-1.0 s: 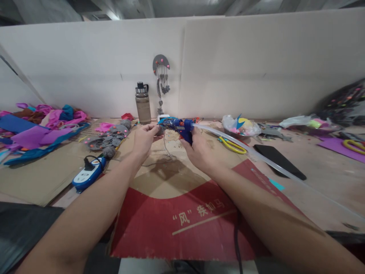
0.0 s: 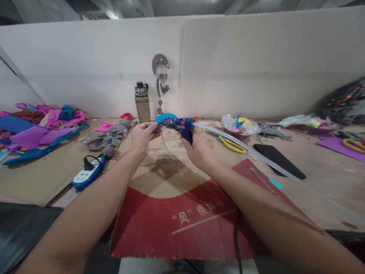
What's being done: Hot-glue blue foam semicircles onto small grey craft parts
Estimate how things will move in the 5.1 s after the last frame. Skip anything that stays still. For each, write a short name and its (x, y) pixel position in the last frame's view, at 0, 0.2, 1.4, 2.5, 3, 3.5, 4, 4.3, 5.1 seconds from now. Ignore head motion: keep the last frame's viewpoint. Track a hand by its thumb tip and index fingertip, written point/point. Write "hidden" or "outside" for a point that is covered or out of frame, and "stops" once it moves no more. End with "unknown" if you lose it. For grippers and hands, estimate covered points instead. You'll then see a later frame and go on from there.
blue hot glue gun: (184, 126) (183, 126) (183, 138) (184, 143) stops
blue foam crescent with grey felt and string: (164, 118) (164, 117) (166, 117) (181, 122) (183, 122) (185, 122) (186, 125) (183, 128) (170, 121)
left hand: (158, 122)/(157, 126) (157, 121)/(156, 125) (156, 120)/(155, 123) (169, 125)/(168, 128) (170, 126)/(169, 128) (168, 127)/(170, 128) (177, 131)/(175, 135) (180, 133)/(177, 136) (178, 134)/(179, 138)
right hand: (183, 137)/(183, 126) (183, 137)/(183, 126) (183, 146)/(184, 146) (179, 128)/(180, 132) (180, 128)/(181, 132) (180, 129)/(182, 132) (180, 130)/(181, 128) (179, 132)/(179, 128) (183, 132)/(185, 129)

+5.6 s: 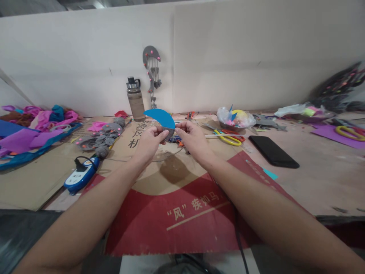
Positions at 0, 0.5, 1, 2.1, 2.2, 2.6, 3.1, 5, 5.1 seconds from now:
blue hot glue gun: (177, 139) (177, 139) (177, 139) (177, 139) (177, 139) (177, 139) (177, 139) hidden (190, 114)
blue foam crescent with grey felt and string: (163, 117) (164, 119) (165, 119) (162, 117) (160, 117) (161, 116) (159, 115) (145, 114) (145, 115)
left hand: (170, 131)/(171, 133) (171, 132)/(170, 132) (170, 132)/(169, 132) (170, 130)/(167, 132) (168, 128)/(167, 130) (168, 127)/(167, 129) (166, 126)/(165, 128) (154, 122)/(153, 125) (154, 123)/(153, 125)

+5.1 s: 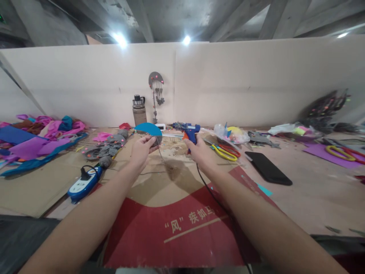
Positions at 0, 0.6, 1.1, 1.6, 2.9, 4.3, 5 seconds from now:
blue hot glue gun: (189, 130) (181, 133) (179, 136) (179, 137) (179, 137) (182, 137) (178, 152)
blue foam crescent with grey felt and string: (149, 129) (151, 129) (152, 129) (151, 129) (151, 128) (150, 128) (165, 134)
left hand: (157, 137)/(156, 139) (158, 137)/(157, 140) (160, 138)/(159, 141) (160, 138)/(158, 142) (158, 137)/(157, 140) (157, 136)/(156, 138) (166, 143)/(167, 142)
right hand: (185, 139)/(187, 138) (177, 144)/(178, 137) (174, 147)/(175, 140) (175, 147)/(175, 139) (176, 146)/(176, 137) (180, 146)/(180, 143) (167, 150)/(171, 146)

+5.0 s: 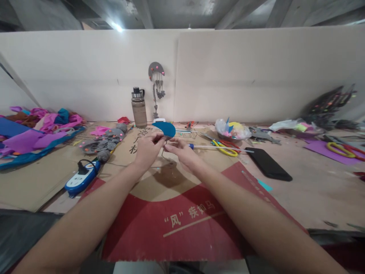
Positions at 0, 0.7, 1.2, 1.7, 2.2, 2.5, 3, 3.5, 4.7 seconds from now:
blue hot glue gun: (190, 146) (190, 146) (190, 146) (190, 146) hidden hidden hidden hidden (181, 148)
blue foam crescent with grey felt and string: (165, 128) (164, 127) (165, 126) (167, 128) (177, 133) (177, 133) (177, 135) (178, 136) (164, 129)
left hand: (166, 138)/(168, 137) (169, 136)/(169, 137) (170, 136)/(170, 138) (171, 138)/(169, 140) (175, 141)/(172, 140) (168, 137)/(164, 138) (166, 137)/(164, 136) (169, 138)/(167, 137) (158, 133)/(156, 134)
right hand: (167, 145)/(171, 141) (177, 136)/(180, 140) (177, 137)/(180, 140) (175, 140)/(177, 142) (174, 139)/(175, 142) (173, 140)/(170, 141) (173, 142)/(174, 145) (174, 142)/(175, 146) (181, 145)/(185, 150)

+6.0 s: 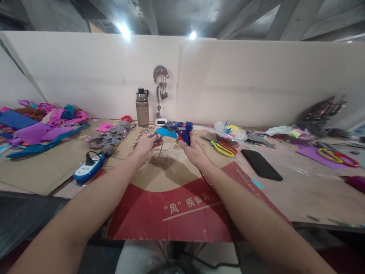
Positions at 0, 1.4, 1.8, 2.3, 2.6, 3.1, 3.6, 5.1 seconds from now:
blue hot glue gun: (183, 129) (177, 135) (178, 135) (179, 135) (180, 134) (180, 146) (175, 145) (175, 145)
blue foam crescent with grey felt and string: (165, 132) (161, 131) (162, 129) (162, 128) (161, 125) (167, 126) (170, 127) (181, 133)
left hand: (162, 135)/(159, 137) (162, 135)/(161, 137) (161, 133)/(161, 135) (160, 132)/(158, 133) (157, 129)/(155, 130) (161, 129)/(160, 131) (164, 130)/(162, 131) (167, 134)/(167, 134)
right hand: (180, 140)/(180, 132) (178, 144)/(178, 136) (179, 144)/(178, 136) (179, 145)/(178, 137) (179, 143)/(180, 135) (183, 142)/(186, 145) (167, 135)/(169, 138) (174, 137)/(181, 141)

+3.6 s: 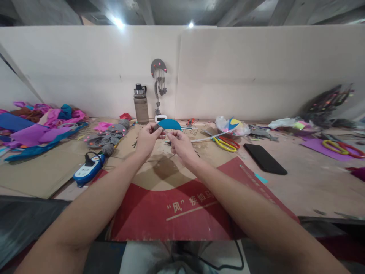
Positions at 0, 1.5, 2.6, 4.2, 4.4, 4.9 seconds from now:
blue hot glue gun: (170, 143) (170, 143) (170, 143) (170, 143) (170, 143) (183, 143)
blue foam crescent with grey felt and string: (169, 124) (181, 129) (173, 120) (158, 119) (158, 119) (153, 118)
left hand: (163, 128)/(162, 128) (167, 131)/(167, 132) (175, 136)/(177, 136) (164, 128)/(164, 128) (165, 129)/(164, 129) (159, 126)/(161, 126)
right hand: (167, 133)/(169, 136) (174, 134)/(182, 138) (179, 132)/(179, 134) (175, 138)/(175, 142) (172, 142)/(173, 147) (183, 144)/(188, 143)

